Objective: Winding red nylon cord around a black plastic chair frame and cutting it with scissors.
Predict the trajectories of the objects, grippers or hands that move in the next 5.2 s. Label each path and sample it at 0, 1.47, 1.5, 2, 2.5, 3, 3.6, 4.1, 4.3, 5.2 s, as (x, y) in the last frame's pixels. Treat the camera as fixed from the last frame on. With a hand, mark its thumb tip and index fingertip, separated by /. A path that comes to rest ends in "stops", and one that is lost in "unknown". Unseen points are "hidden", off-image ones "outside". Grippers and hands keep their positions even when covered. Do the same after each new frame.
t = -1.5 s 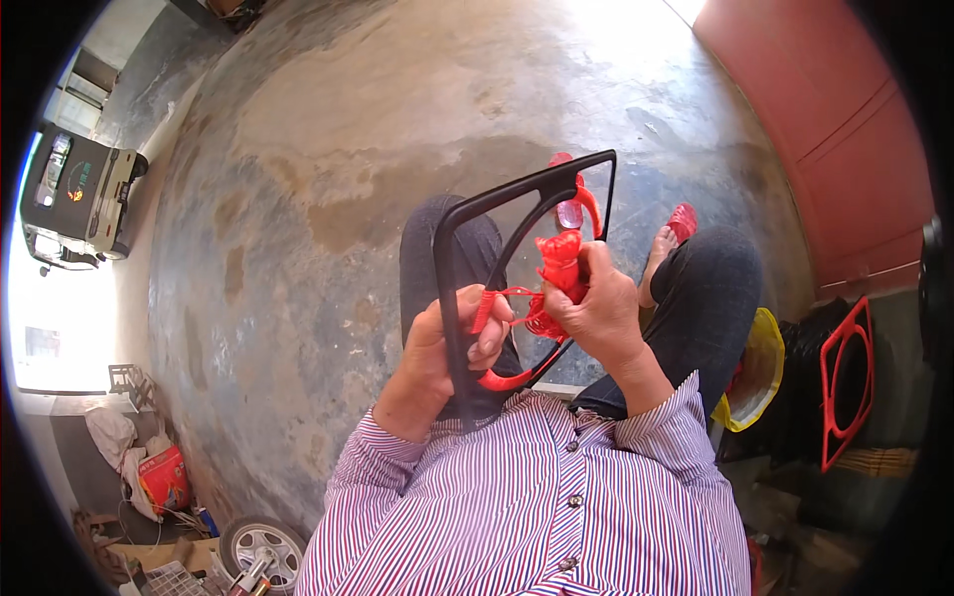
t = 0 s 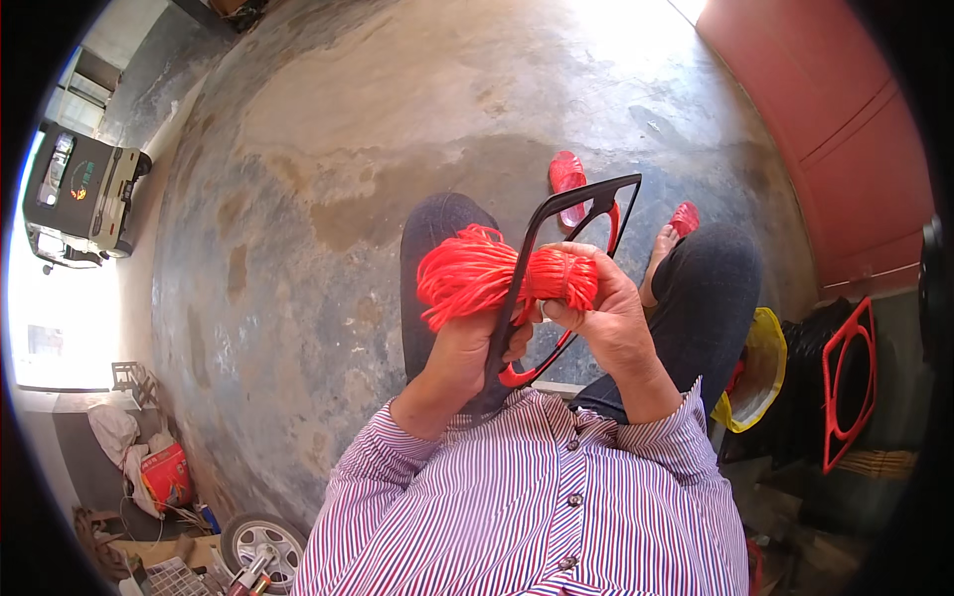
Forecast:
black plastic chair frame: (555, 276) (543, 280) (541, 280) (495, 268) (529, 270) (599, 317) (604, 326) (556, 271) (549, 272) (525, 267)
bundle of red nylon cord: (504, 277) (611, 297) (611, 297) (600, 294) (543, 306) (543, 285) (547, 308) (505, 292) (501, 290) (677, 293)
left hand: (512, 289)/(529, 307) (489, 287)/(498, 268) (486, 288)/(496, 268) (441, 284)/(476, 283) (484, 298)/(508, 273) (472, 285)/(560, 329) (510, 289)/(560, 286) (495, 308)/(526, 296) (491, 300)/(523, 299) (432, 276)/(492, 255)
right hand: (546, 308)/(553, 246) (642, 244)/(591, 243) (643, 244)/(593, 243) (615, 241)/(581, 246) (543, 273)/(531, 260) (598, 309)/(568, 239) (676, 313)/(598, 239) (583, 300)/(574, 259) (552, 326)/(553, 260) (721, 237)/(681, 239)

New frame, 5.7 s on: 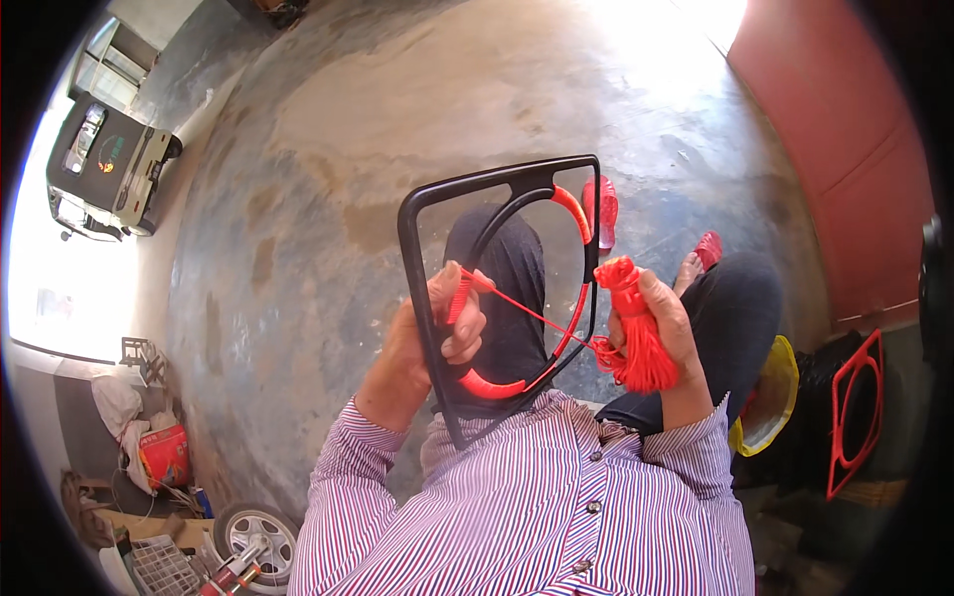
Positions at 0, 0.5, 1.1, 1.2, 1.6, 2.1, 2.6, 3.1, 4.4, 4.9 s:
black plastic chair frame: (501, 280) (519, 283) (581, 295) (599, 316) (646, 353) (581, 288) (579, 285) (525, 275) (565, 293) (620, 324)
bundle of red nylon cord: (634, 328) (618, 297) (566, 285) (562, 263) (574, 308) (527, 298) (620, 265) (687, 315) (559, 299) (577, 289)
left hand: (446, 268)/(489, 280) (470, 278)/(500, 308) (555, 331)/(574, 305) (561, 334)/(588, 325) (538, 293)/(594, 302) (543, 299)/(563, 321) (525, 297)/(567, 281) (446, 271)/(493, 258) (532, 327)/(560, 297) (500, 273)/(592, 336)
right hand: (651, 270)/(617, 285) (592, 286)/(616, 266) (565, 276)/(570, 251) (575, 276)/(577, 242) (641, 313)/(611, 273) (597, 337)/(609, 270) (697, 271)/(674, 240) (729, 259)/(684, 242) (553, 301)/(559, 264) (635, 315)/(605, 240)

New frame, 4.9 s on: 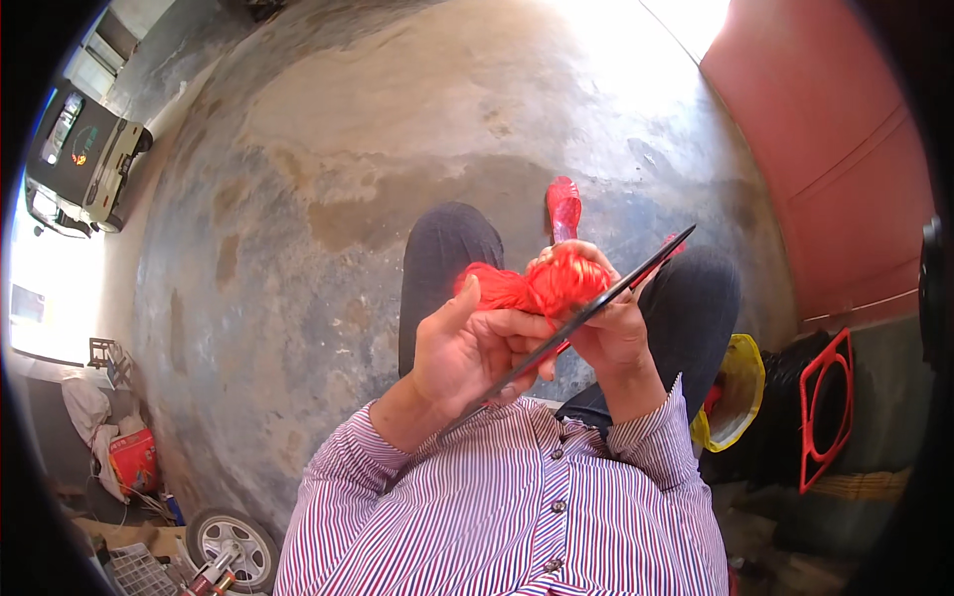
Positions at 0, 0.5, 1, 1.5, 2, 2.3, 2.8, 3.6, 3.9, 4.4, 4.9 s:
black plastic chair frame: (578, 320) (590, 317) (576, 313) (602, 323) (606, 334) (562, 300) (541, 284) (493, 271) (479, 273) (513, 270) (561, 298)
bundle of red nylon cord: (534, 286) (542, 300) (527, 302) (536, 319) (537, 335) (514, 305) (506, 288) (641, 303) (594, 315) (543, 306) (541, 265)
left hand: (457, 271)/(550, 332) (491, 280)/(557, 317) (493, 318)/(540, 318) (511, 346)/(546, 301) (513, 342)/(547, 296) (508, 329)/(529, 306) (513, 304)/(525, 299) (412, 281)/(461, 252) (408, 275)/(445, 267) (481, 299)/(513, 280) (531, 331)/(549, 306)
right hand: (593, 312)/(563, 238) (597, 319)/(570, 252) (576, 313)/(551, 258) (602, 327)/(567, 279) (615, 326)/(588, 274) (585, 294)/(577, 262) (540, 328)/(560, 274) (697, 259)/(651, 261) (628, 266)/(588, 266) (528, 275)/(530, 278) (569, 258)/(553, 245)

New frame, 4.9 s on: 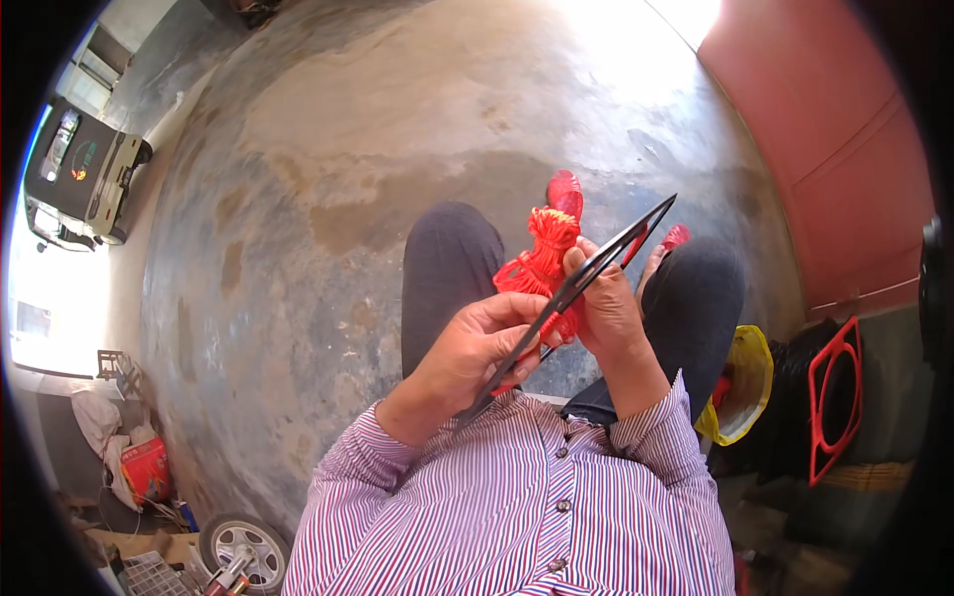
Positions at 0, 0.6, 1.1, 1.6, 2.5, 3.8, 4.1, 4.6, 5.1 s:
black plastic chair frame: (563, 298) (616, 324) (613, 318) (630, 341) (556, 279) (449, 280) (466, 285) (504, 305) (516, 282)
bundle of red nylon cord: (543, 264) (552, 305) (546, 301) (553, 336) (514, 290) (542, 319) (521, 292) (483, 253) (476, 246)
left hand: (533, 332)/(551, 306) (492, 281)/(564, 308) (521, 316)/(562, 324) (501, 296)/(548, 288) (512, 310)/(539, 304) (392, 268)/(443, 290) (416, 284)/(464, 268) (416, 263)/(511, 289) (434, 259)/(501, 275)
right hand: (571, 256)/(554, 244) (607, 297)/(594, 220) (610, 279)/(583, 232) (576, 300)/(549, 242) (570, 333)/(576, 266) (535, 292)/(541, 287) (505, 285)/(531, 267) (506, 255)/(484, 226) (548, 260)/(539, 241)

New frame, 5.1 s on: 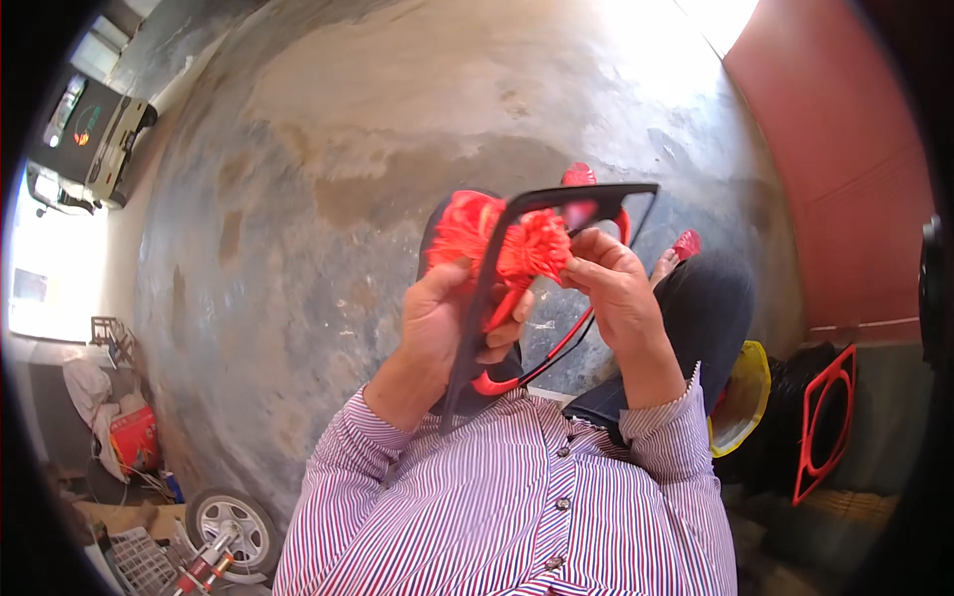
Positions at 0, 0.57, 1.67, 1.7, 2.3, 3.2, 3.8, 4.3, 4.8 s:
black plastic chair frame: (540, 286) (528, 271) (534, 268) (534, 269) (551, 273) (573, 292) (563, 283) (565, 288) (520, 271)
bundle of red nylon cord: (499, 243) (481, 221) (489, 216) (489, 216) (502, 230) (542, 257) (654, 287) (600, 309) (613, 296)
left hand: (454, 255)/(524, 277) (447, 223)/(504, 235) (457, 222)/(511, 234) (457, 222)/(511, 234) (474, 244)/(519, 273) (514, 275)/(549, 302) (512, 273)/(539, 255) (509, 278)/(523, 264) (457, 267)/(503, 287)
right hand: (573, 265)/(564, 243) (667, 310)/(657, 268) (666, 322)/(660, 273) (667, 322)/(660, 273) (609, 292)/(602, 262) (569, 307)/(587, 253) (720, 253)/(669, 235) (643, 260)/(599, 264) (640, 253)/(615, 254)

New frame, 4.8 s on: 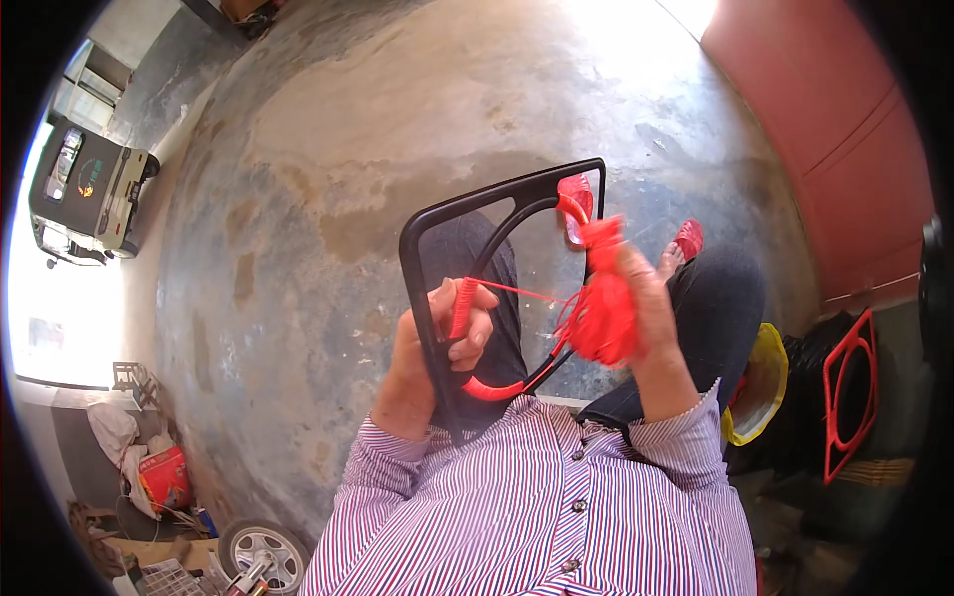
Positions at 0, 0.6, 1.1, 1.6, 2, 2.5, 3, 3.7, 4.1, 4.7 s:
black plastic chair frame: (504, 283) (557, 298) (577, 306) (553, 290) (544, 290) (539, 294) (527, 287) (517, 289) (546, 298) (582, 314)
bundle of red nylon cord: (602, 295) (532, 272) (526, 311) (510, 284) (606, 271) (601, 266) (627, 294) (586, 314) (562, 324) (562, 318)
left hand: (444, 286)/(490, 300) (516, 318)/(553, 303) (497, 290)/(537, 281) (513, 300)/(533, 321) (497, 316)/(527, 280) (482, 303)/(516, 274) (469, 304)/(496, 269) (457, 300)/(491, 289) (508, 327)/(544, 300) (537, 353)/(574, 329)
right hand: (622, 249)/(600, 254) (551, 295)/(545, 268) (595, 304)/(577, 262) (556, 330)/(560, 264) (677, 251)/(633, 227) (645, 267)/(653, 241) (641, 258)/(653, 249) (586, 264)/(573, 269) (549, 285)/(547, 285) (550, 287)/(543, 281)

